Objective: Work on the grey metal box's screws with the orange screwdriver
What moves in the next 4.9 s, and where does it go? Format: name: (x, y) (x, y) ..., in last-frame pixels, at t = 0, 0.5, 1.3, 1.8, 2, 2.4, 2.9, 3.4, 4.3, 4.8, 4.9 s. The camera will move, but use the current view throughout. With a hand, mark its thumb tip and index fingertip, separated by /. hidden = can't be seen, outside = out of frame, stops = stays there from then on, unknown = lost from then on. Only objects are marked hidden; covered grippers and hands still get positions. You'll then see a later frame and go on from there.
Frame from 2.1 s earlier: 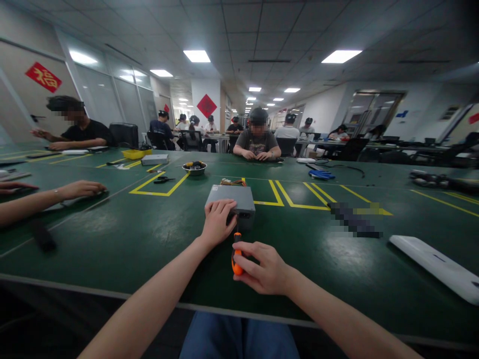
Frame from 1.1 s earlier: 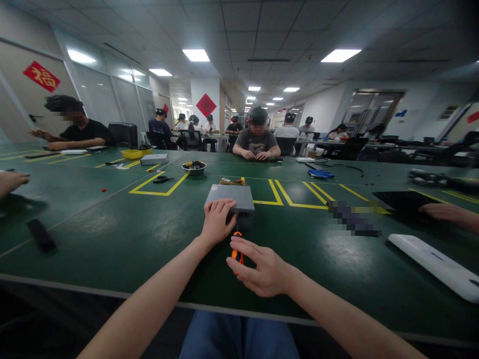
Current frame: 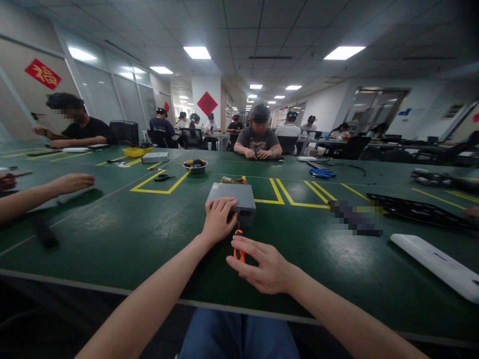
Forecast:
orange and black screwdriver: (239, 245) (239, 246) (240, 247) (234, 248) (226, 257) (221, 255) (244, 254) (261, 243) (263, 242) (260, 245) (260, 245)
right hand: (242, 272)/(231, 262) (240, 276)/(232, 261) (241, 274)/(237, 261) (242, 267)/(234, 261) (239, 263)/(235, 260) (231, 264)/(219, 259) (248, 259)/(239, 254) (262, 252)/(253, 247) (264, 251)/(254, 243) (261, 258)/(250, 254) (263, 263)/(251, 257)

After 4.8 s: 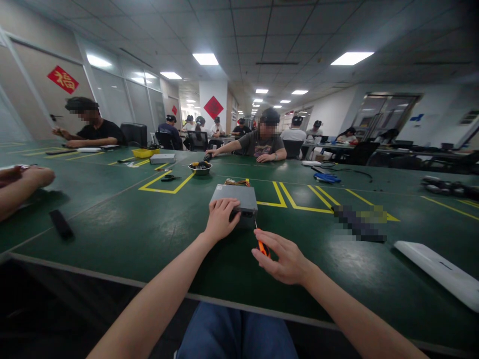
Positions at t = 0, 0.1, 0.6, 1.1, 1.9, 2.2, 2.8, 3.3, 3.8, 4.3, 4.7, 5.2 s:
orange and black screwdriver: (261, 243) (261, 243) (263, 244) (264, 247) (260, 247) (260, 247) (259, 247) (259, 246) (253, 246) (252, 240) (258, 246) (249, 243)
right hand: (261, 256)/(251, 251) (264, 260)/(252, 254) (260, 263)/(253, 261) (259, 267)/(261, 260) (263, 270)/(255, 258) (257, 274)/(256, 260) (259, 274)/(255, 260) (259, 270)/(253, 262) (255, 268)/(248, 260) (249, 254)/(245, 247) (256, 251)/(251, 245) (247, 250)/(243, 245)

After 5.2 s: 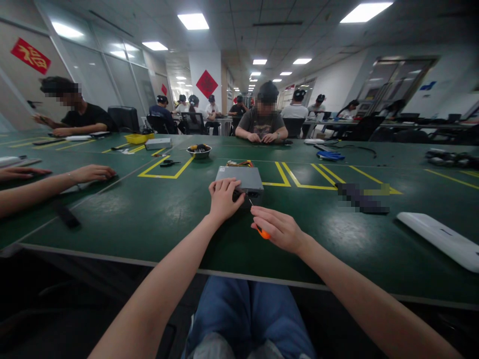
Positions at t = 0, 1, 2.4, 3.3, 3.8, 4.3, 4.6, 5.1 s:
right hand: (256, 228)/(252, 223) (250, 240)/(250, 229) (254, 235)/(248, 223) (248, 241)/(246, 235) (252, 234)/(247, 229) (252, 232)/(248, 226) (255, 237)/(246, 228) (252, 233)/(251, 224)

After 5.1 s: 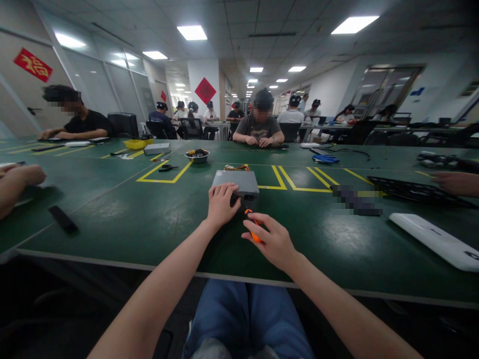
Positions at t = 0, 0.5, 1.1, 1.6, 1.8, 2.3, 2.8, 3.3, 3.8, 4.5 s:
orange and black screwdriver: (251, 221) (254, 223) (253, 223) (266, 226) (269, 224) stops
right hand: (248, 234)/(246, 226) (249, 229)/(250, 224) (249, 227)/(254, 229) (263, 230)/(263, 228) (266, 227)/(267, 227) (264, 226)/(266, 225) (261, 240)/(256, 224) (259, 244)/(257, 229) (264, 239)/(263, 228) (267, 241)/(261, 229)

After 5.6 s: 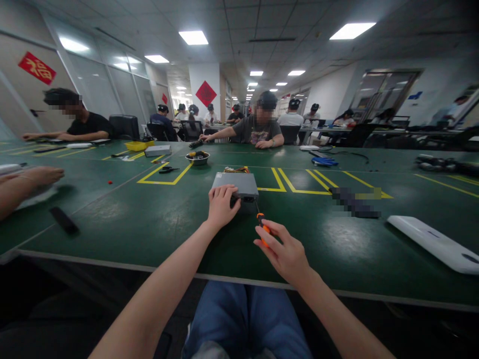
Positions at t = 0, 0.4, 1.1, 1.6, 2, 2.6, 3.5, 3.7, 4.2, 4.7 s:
orange and black screwdriver: (263, 224) (264, 227) (263, 226) (263, 225) (259, 225) (252, 228) (252, 226) (252, 226) (251, 226) (243, 221)
right hand: (260, 242)/(257, 231) (261, 239)/(262, 229) (261, 242)/(259, 231) (260, 242)/(260, 232) (260, 243)/(256, 230) (251, 241)/(251, 234) (252, 238)/(251, 231) (252, 238)/(252, 231) (251, 238)/(250, 230) (245, 238)/(234, 233)

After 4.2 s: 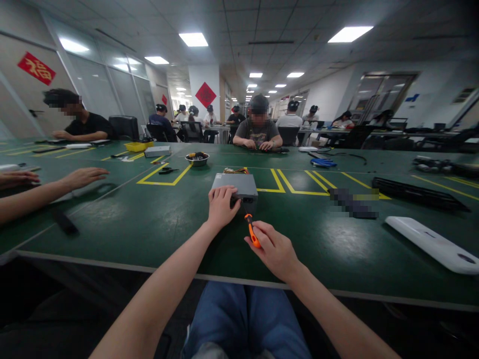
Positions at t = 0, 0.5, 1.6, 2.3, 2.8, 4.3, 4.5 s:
orange and black screwdriver: (251, 226) (242, 222) (250, 224) stops
right hand: (251, 238)/(250, 231) (245, 238)/(234, 234) (250, 244)/(249, 233) (247, 242)/(241, 236) (248, 242)/(241, 236) (247, 242)/(248, 230) (250, 238)/(244, 227)

